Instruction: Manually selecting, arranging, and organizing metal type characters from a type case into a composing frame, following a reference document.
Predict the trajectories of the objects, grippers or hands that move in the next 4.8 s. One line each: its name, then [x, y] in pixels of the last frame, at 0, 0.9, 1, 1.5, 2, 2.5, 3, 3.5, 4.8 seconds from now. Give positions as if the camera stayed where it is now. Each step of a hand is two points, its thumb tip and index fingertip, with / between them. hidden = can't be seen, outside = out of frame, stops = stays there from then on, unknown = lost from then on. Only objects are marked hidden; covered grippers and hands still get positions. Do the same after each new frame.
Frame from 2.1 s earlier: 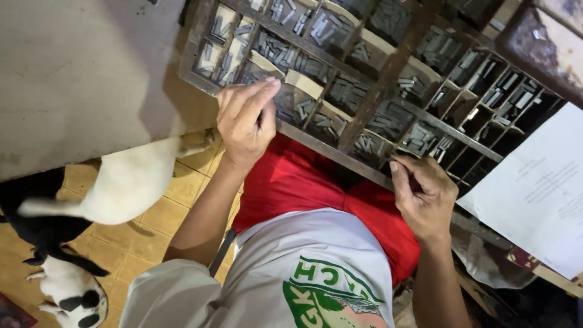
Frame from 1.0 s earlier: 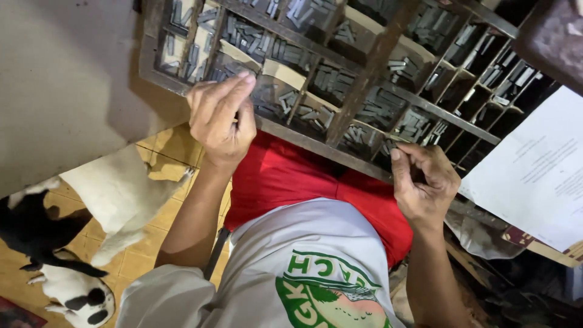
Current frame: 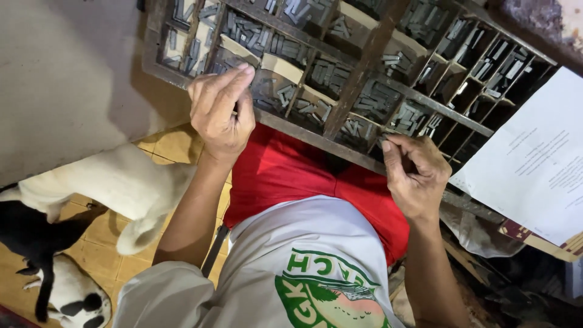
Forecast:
left hand: [241, 77]/[254, 73] [244, 74]/[255, 73] [243, 75]/[254, 74] [243, 77]/[253, 73] [243, 74]/[254, 72] [242, 74]/[255, 72] [236, 80]/[252, 75] [243, 79]/[251, 76] [310, 118]/[307, 122]
right hand: [386, 140]/[386, 135] [378, 145]/[377, 140] [382, 144]/[382, 139] [388, 132]/[376, 120] [379, 127]/[371, 124] [378, 129]/[373, 120] [383, 133]/[371, 119] [370, 124]/[365, 119] [377, 137]/[371, 129]

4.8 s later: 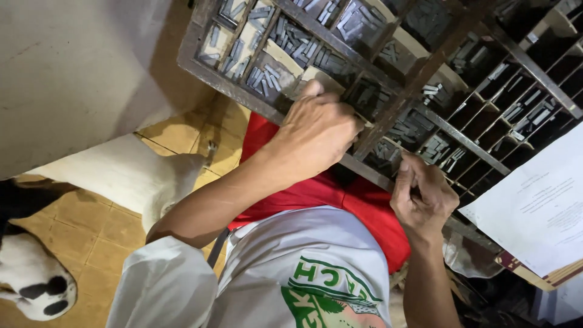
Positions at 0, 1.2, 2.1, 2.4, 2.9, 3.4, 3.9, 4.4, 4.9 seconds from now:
left hand: [345, 136]/[341, 140] [327, 114]/[329, 112] [339, 126]/[350, 127] [315, 85]/[325, 79] [284, 69]/[297, 53] [286, 72]/[295, 66] [284, 71]/[301, 71] [276, 74]/[303, 72] [275, 75]/[302, 74]
right hand: [406, 162]/[401, 154] [408, 161]/[404, 153] [409, 160]/[405, 153] [422, 162]/[417, 155] [421, 166]/[416, 159] [429, 169]/[427, 163] [424, 189]/[421, 184] [411, 195]/[408, 190] [371, 186]/[385, 153]

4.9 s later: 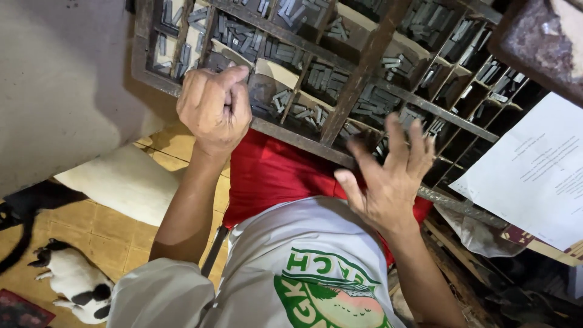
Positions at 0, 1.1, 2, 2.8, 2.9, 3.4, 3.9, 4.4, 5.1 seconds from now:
thin metal type piece: hidden hidden [385, 177] [395, 199] [395, 199] [397, 198] [456, 196] [577, 224] [510, 213]
left hand: [220, 75]/[243, 69] [227, 70]/[242, 70] [364, 188]/[380, 181] [389, 200]/[399, 199] [389, 200]/[400, 199] [386, 201]/[401, 203] [451, 203]/[466, 202] [550, 220]/[570, 227] [454, 196]/[462, 204]
right hand: [337, 172]/[353, 137] [361, 130]/[358, 133] [382, 180]/[395, 170] [398, 206]/[419, 195] [398, 206]/[418, 195] [397, 202]/[419, 192] [443, 196]/[469, 191] [576, 214]/outside outside

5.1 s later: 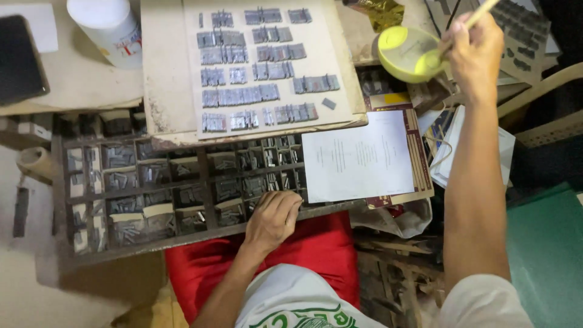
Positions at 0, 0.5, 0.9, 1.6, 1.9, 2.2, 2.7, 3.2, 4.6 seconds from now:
yellow round lamp with long neck: [412, 53] [366, 141] [365, 140] [351, 149] stops
thin metal type piece: [314, 189] [300, 200] [306, 203] [289, 230] [273, 226] [266, 215] [261, 202] [260, 204] [248, 229]
left hand: [294, 202]/[298, 202] [297, 203]/[296, 200] [300, 204]/[301, 203] [280, 229]/[283, 228] [265, 224]/[267, 222] [261, 216]/[259, 212] [249, 201]/[255, 195] [248, 203]/[255, 197] [240, 238]/[246, 233]
right hand: [461, 24]/[452, 27] [406, 134]/[406, 136] [395, 143]/[405, 133] [298, 237]/[297, 230] [281, 233]/[280, 229] [274, 225]/[273, 220] [266, 212]/[266, 209] [263, 215]/[265, 211] [252, 229]/[252, 225]

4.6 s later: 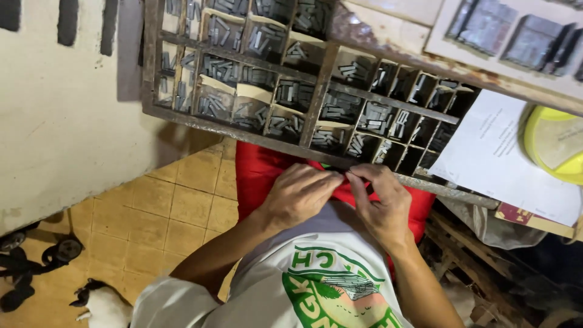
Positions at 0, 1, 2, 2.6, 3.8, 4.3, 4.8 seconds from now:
left hand: [333, 181]/[343, 180] [331, 121]/[332, 131] [319, 128]/[334, 118] [320, 136]/[332, 121] [308, 131]/[319, 129] [309, 131]/[320, 129] [312, 128]/[321, 124]
right hand: [349, 176]/[352, 172] [364, 165]/[361, 161] [366, 170]/[396, 171] [366, 171]/[391, 168] [346, 132]/[331, 119] [357, 109]/[353, 107] [385, 140]/[389, 140]

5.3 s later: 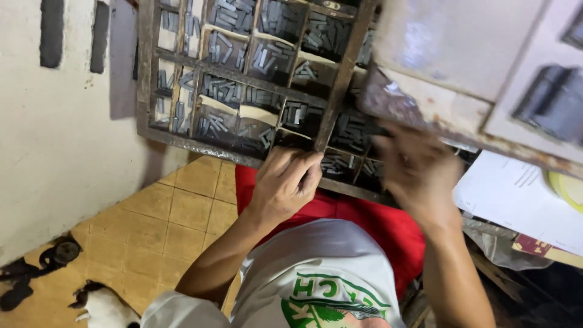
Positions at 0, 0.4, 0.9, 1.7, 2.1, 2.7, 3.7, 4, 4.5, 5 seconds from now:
small dark metal type piece: hidden [450, 190] [448, 187] [444, 183] [444, 183] [441, 182] [437, 180] stops
left hand: [313, 157]/[321, 154] [329, 163]/[333, 149] [327, 167]/[341, 138] [339, 155]/[341, 127] [337, 151]/[332, 135] [344, 152]/[344, 145] [343, 158]/[341, 131] [356, 168]/[350, 122] [349, 172]/[332, 135] [333, 178]/[328, 157]
right hand: [382, 138]/[385, 142] [447, 193]/[457, 189] [440, 187]/[451, 184] [437, 184]/[449, 179] [438, 183]/[447, 182] [435, 183]/[448, 179] [431, 181]/[442, 177] [429, 180]/[440, 178] [429, 179]/[439, 179] [429, 180]/[437, 182]

